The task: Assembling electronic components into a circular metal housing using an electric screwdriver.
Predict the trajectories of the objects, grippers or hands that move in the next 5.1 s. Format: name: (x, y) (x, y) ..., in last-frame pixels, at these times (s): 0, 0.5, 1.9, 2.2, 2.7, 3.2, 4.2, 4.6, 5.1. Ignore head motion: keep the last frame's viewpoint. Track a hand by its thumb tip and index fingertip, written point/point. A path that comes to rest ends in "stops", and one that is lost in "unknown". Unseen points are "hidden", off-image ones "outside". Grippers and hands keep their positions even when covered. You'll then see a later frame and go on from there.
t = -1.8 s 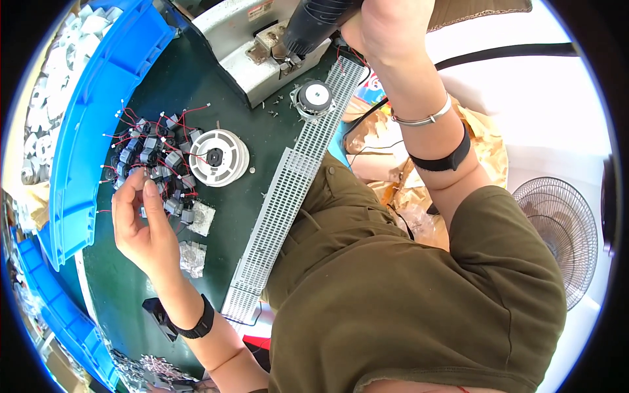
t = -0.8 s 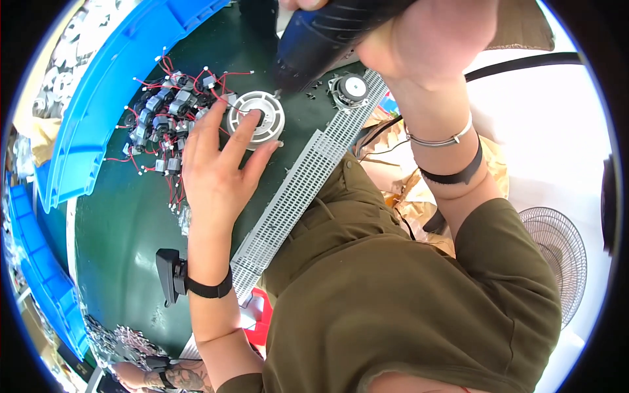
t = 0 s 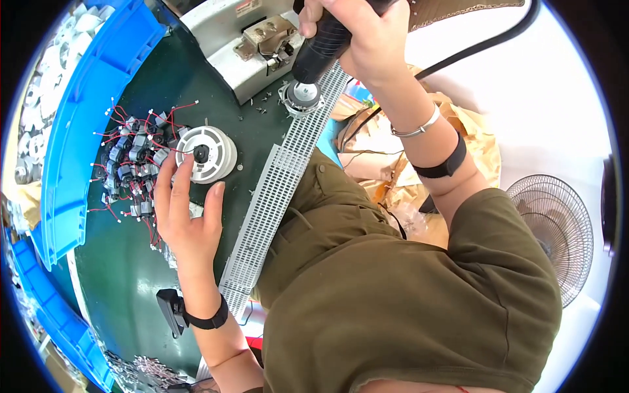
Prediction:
black electric screwdriver: (326, 41) (326, 40) (344, 35) (315, 19) (300, 16) (298, 19) (222, 73) (229, 72) (224, 81)
round white housing: (201, 153) (201, 153) (202, 151) (200, 153) (202, 151) (202, 152) (208, 144) (210, 144) (215, 141)
left hand: (215, 181)/(189, 155) (214, 179)/(194, 154) (212, 172)/(201, 151) (211, 175)/(198, 155) (213, 174)/(201, 152) (213, 174)/(202, 152) (226, 165)/(208, 147) stops
right hand: outside outside (305, 7)/outside outside unknown

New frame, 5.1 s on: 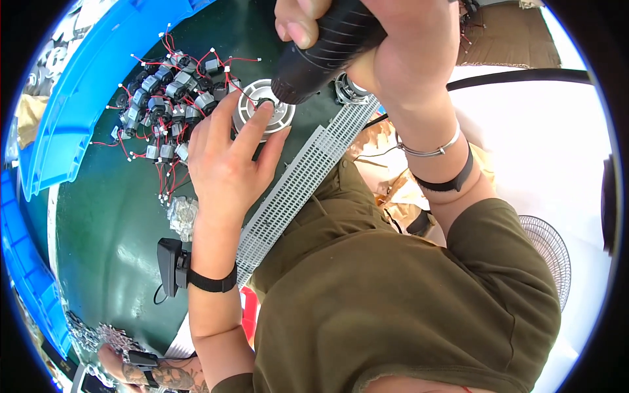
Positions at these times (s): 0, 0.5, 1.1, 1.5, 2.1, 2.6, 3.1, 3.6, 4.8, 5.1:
black electric screwdriver: (329, 47) outside hidden hidden hidden hidden hidden hidden (443, 39) (386, 22)
round white housing: (266, 105) (243, 110) hidden hidden (78, 295) stops
round white housing: hidden hidden hidden hidden (167, 156) (260, 109) (264, 106) (261, 109) (251, 114) (257, 110)
small motor with red wires: hidden hidden hidden (145, 77) (251, 69) (264, 104) (264, 106) (261, 109) (251, 114) (257, 110)
left hand: (276, 133)/(266, 108) (257, 131)/(232, 110) unknown

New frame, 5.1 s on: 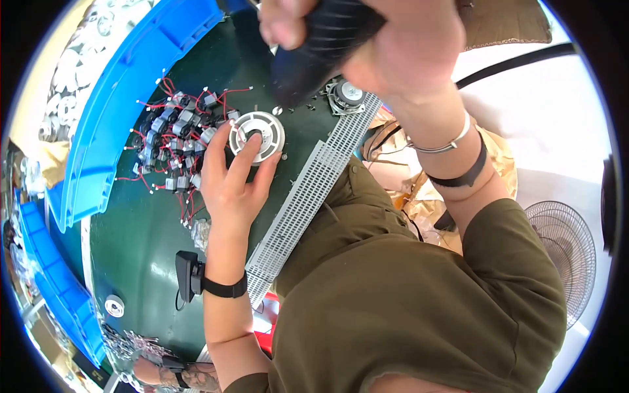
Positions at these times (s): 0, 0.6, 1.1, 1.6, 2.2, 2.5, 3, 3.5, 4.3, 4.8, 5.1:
black electric screwdriver: (319, 47) (281, 73) (278, 79) (296, 27) (177, 24) (177, 24) (177, 24) (177, 24) (177, 24) (41, 85) (354, 15)
round white housing: (255, 136) (261, 131) (263, 133) (268, 130) (100, 275) hidden hidden hidden (109, 286) stops
round white housing: hidden hidden hidden hidden hidden hidden (103, 80) (81, 128) (258, 136) (258, 131) (248, 136)
small motor with red wires: (255, 136) (256, 135) (257, 136) (260, 136) hidden hidden hidden hidden (109, 286) stops
small motor with red wires: hidden hidden hidden hidden hidden hidden (160, 114) (177, 135) (252, 140) (258, 129) (249, 135)
left hand: (272, 155)/(257, 136) (280, 152)/(262, 136) (280, 153)/(262, 137) (284, 151)/(266, 137) (95, 266)/(79, 274) (48, 163)/(39, 156) (104, 96)/(104, 75) (102, 149)/(73, 110) (280, 159)/(226, 130) (274, 150)/(260, 127) (264, 151)/(252, 130)
right hand: outside (213, 5)/outside (213, 63)/(211, 2) (208, 90)/(201, 17) (200, 44)/(189, 21) (205, 129)/(190, 132) (165, 125)/(158, 112) (185, 139)/(170, 127) (245, 134)/(233, 96) unknown

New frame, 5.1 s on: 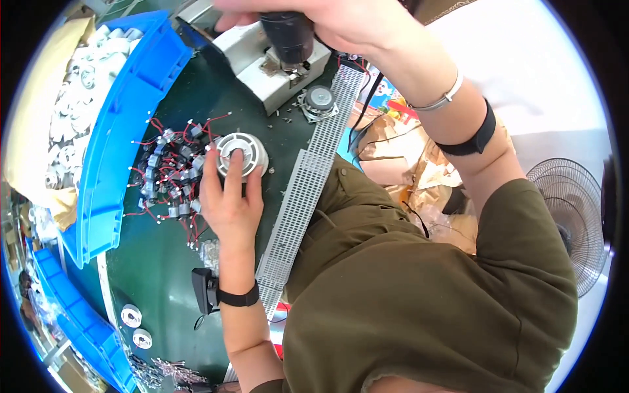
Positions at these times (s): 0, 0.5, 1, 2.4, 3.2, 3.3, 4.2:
black electric screwdriver: (287, 29) (309, 28) (311, 38) (312, 35) (238, 108) (237, 108) (233, 92)
round white housing: (237, 155) (237, 158) (236, 159) (239, 158) (245, 150) (246, 149) (254, 146)
small motor with red wires: (237, 154) (237, 157) (236, 158) (239, 157) (245, 149) (246, 148) (254, 146)
left hand: (254, 167)/(238, 150) (252, 171)/(237, 152) (254, 173)/(237, 155) (258, 170)/(238, 155) (262, 166)/(243, 152) (263, 165)/(243, 152) (268, 164)/(249, 151)
right hand: outside outside (280, 12)/outside (286, 2)/outside (174, 97)/(180, 79) (183, 104)/(182, 91) (186, 127)/(156, 67)

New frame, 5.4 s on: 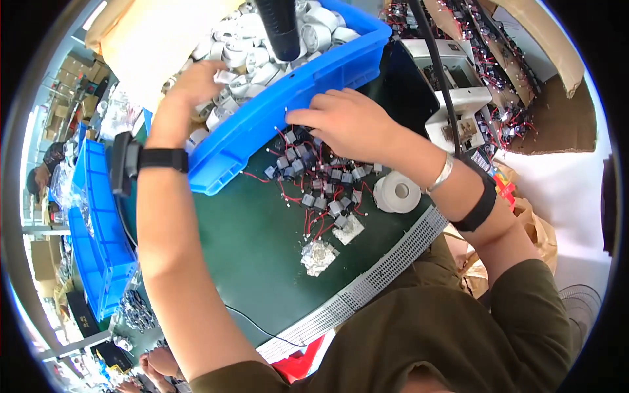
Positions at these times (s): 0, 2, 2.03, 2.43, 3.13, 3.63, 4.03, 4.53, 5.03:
black electric screwdriver: (279, 26) (279, 26) (279, 26) (260, 17) (461, 108) (470, 125) (441, 146) (445, 156) (460, 156)
small motor with red wires: hidden (405, 190) (397, 186) (397, 185) (382, 188) (383, 189) (391, 186) (395, 185) (398, 185)
left hand: (217, 84)/(222, 70) (400, 212)/(383, 179) (399, 214)/(382, 182) (396, 206)/(399, 185) (383, 208)/(388, 185) (384, 207)/(387, 185) (393, 206)/(393, 188) (399, 206)/(397, 188) (400, 205)/(399, 186)
right hand: (316, 134)/(304, 124) (410, 173)/(412, 157) (417, 159)/(420, 139) outside (504, 94)/(509, 82) (498, 115)/(503, 101) (498, 143)/(500, 114) (469, 147)/(473, 114) (430, 161)/(449, 144)

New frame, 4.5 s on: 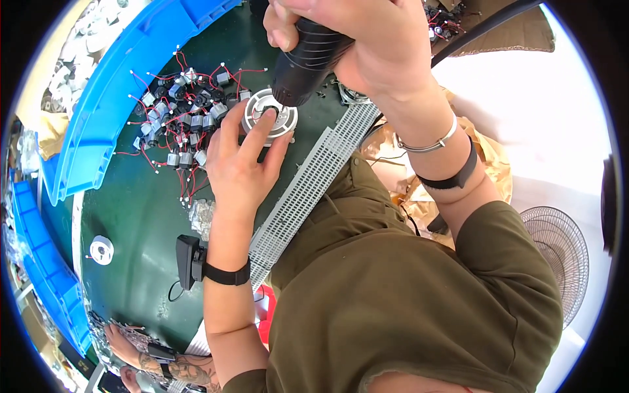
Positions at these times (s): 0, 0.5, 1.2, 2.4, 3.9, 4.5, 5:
black electric screwdriver: (313, 54) (316, 40) outside outside outside (396, 6) (403, 21)
round white housing: (270, 113) (273, 111) (100, 223) (98, 242) stops
round white housing: hidden hidden hidden (254, 106) (263, 115) (257, 120) (258, 119)
small motor with red wires: (270, 112) (274, 111) (103, 220) hidden hidden hidden hidden
small motor with red wires: hidden hidden hidden (272, 85) (263, 115) (257, 119) (258, 118)
left hand: (284, 137)/(270, 115) (285, 135)/(273, 111) (115, 218)/(97, 213) (253, 101)/(237, 99) (278, 133)/(264, 111) (270, 138)/(258, 113) (273, 137)/(260, 114)
right hand: outside (234, 52)/(240, 10) outside (283, 99)/(271, 76) unknown

